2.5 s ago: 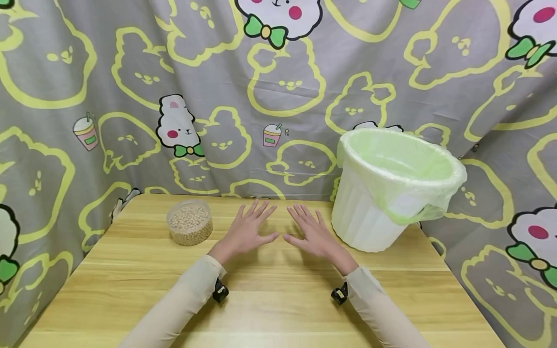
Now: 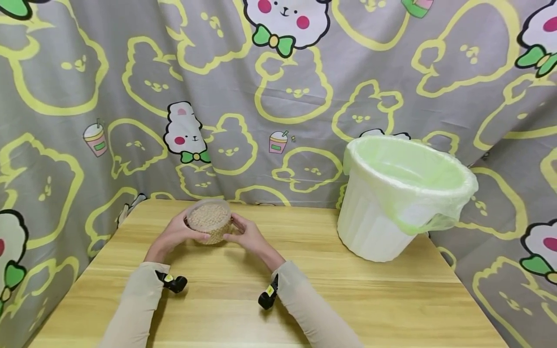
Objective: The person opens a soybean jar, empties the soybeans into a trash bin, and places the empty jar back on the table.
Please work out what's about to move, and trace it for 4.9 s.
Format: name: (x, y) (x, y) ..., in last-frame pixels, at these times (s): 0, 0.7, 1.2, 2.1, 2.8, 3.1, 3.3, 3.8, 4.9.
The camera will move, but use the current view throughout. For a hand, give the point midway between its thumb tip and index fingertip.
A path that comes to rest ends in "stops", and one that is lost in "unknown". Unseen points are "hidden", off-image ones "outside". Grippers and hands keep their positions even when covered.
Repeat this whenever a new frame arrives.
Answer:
clear plastic jar: (209, 222) (259, 193) (289, 194) (294, 197) (296, 194) (295, 199) (297, 199) (298, 200) (286, 204)
round translucent jar lid: (209, 215) (259, 187) (290, 190) (295, 191) (297, 190) (296, 194) (299, 194) (301, 195) (306, 195)
soybeans: (209, 221) (259, 193) (289, 195) (294, 198) (296, 194) (295, 199) (297, 199) (299, 200) (285, 203)
left hand: (205, 219) (254, 193) (284, 197) (291, 200) (292, 197) (292, 201) (294, 201) (298, 202) (288, 203)
right hand: (224, 224) (271, 194) (295, 197) (303, 196) (302, 190) (302, 194) stops

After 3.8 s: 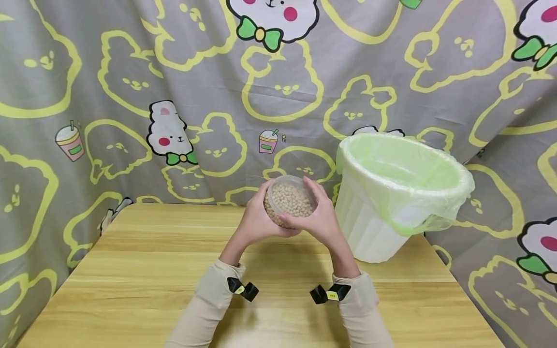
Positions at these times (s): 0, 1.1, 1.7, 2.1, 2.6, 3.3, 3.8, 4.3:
clear plastic jar: (288, 204) (276, 208) (246, 192) (244, 192) (248, 192) (253, 195) stops
round translucent jar lid: (292, 198) (296, 198) (308, 198) (306, 220) (304, 240) (303, 251) stops
soybeans: (289, 203) (274, 207) (246, 190) (244, 190) (248, 190) (253, 192) stops
left hand: (288, 205) (278, 207) (244, 191) (242, 191) (245, 191) (251, 194) stops
right hand: (293, 196) (297, 198) (310, 199) (306, 219) (305, 237) (305, 246) (306, 250) (305, 252)

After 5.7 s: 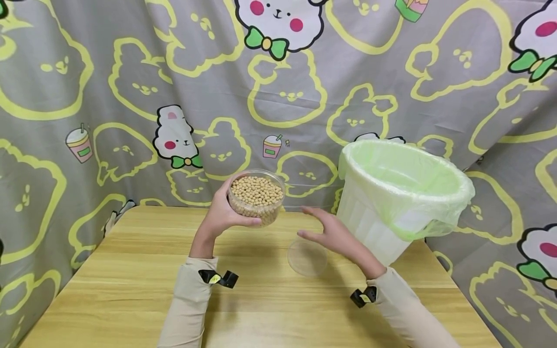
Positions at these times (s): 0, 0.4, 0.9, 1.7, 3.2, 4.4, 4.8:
clear plastic jar: (256, 198) (252, 196) (253, 194) (266, 188) (313, 152) (332, 142) (334, 140)
soybeans: (256, 195) (252, 193) (252, 191) (266, 185) (314, 150) (334, 147) (336, 146)
white trash bin with green liner: (393, 203) (393, 203) (393, 203) (394, 205) (382, 208) stops
left hand: (254, 197) (250, 194) (250, 192) (263, 185) (316, 144) (334, 137) (338, 135)
right hand: (300, 220) (340, 184) (392, 180) (391, 192) (378, 196) stops

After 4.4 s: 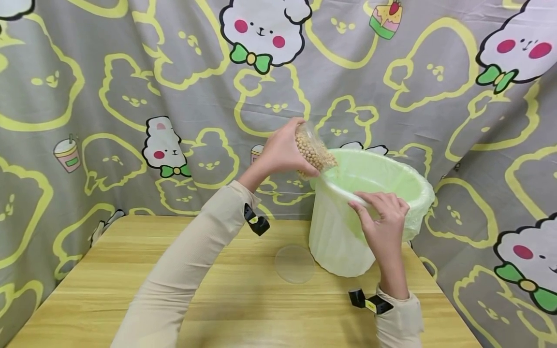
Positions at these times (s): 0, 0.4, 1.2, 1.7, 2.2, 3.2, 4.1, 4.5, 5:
clear plastic jar: (312, 149) (313, 148) (318, 147) (320, 146) (322, 147) (327, 149) (333, 150) (338, 151) (343, 152)
soybeans: (314, 154) (316, 153) (323, 158) (324, 158) (325, 158) (326, 161) (330, 163) (332, 164) (336, 166)
left hand: (314, 144) (317, 143) (324, 142) (326, 143) (328, 143) (332, 146) (337, 148) (342, 150) (345, 148)

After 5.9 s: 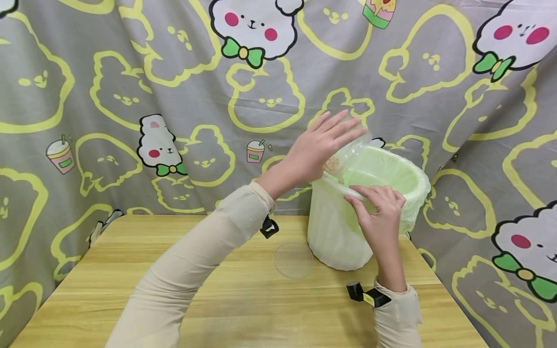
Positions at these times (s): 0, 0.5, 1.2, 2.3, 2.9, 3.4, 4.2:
clear plastic jar: (346, 152) (353, 158) (354, 158) (352, 152) (328, 133) (277, 145) (242, 197)
left hand: (343, 137) (352, 142) (352, 144) (350, 136) (327, 133) (273, 148) (235, 199)

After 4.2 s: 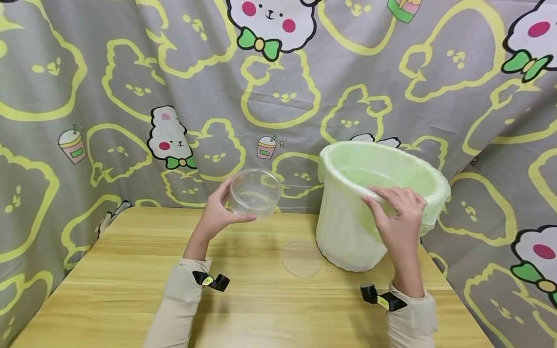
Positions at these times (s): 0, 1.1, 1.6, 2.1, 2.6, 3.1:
clear plastic jar: (254, 194) (252, 220) (252, 227) (249, 231) (247, 232) hidden
left hand: (247, 196) (245, 220) (246, 226) (243, 229) (240, 231) unknown

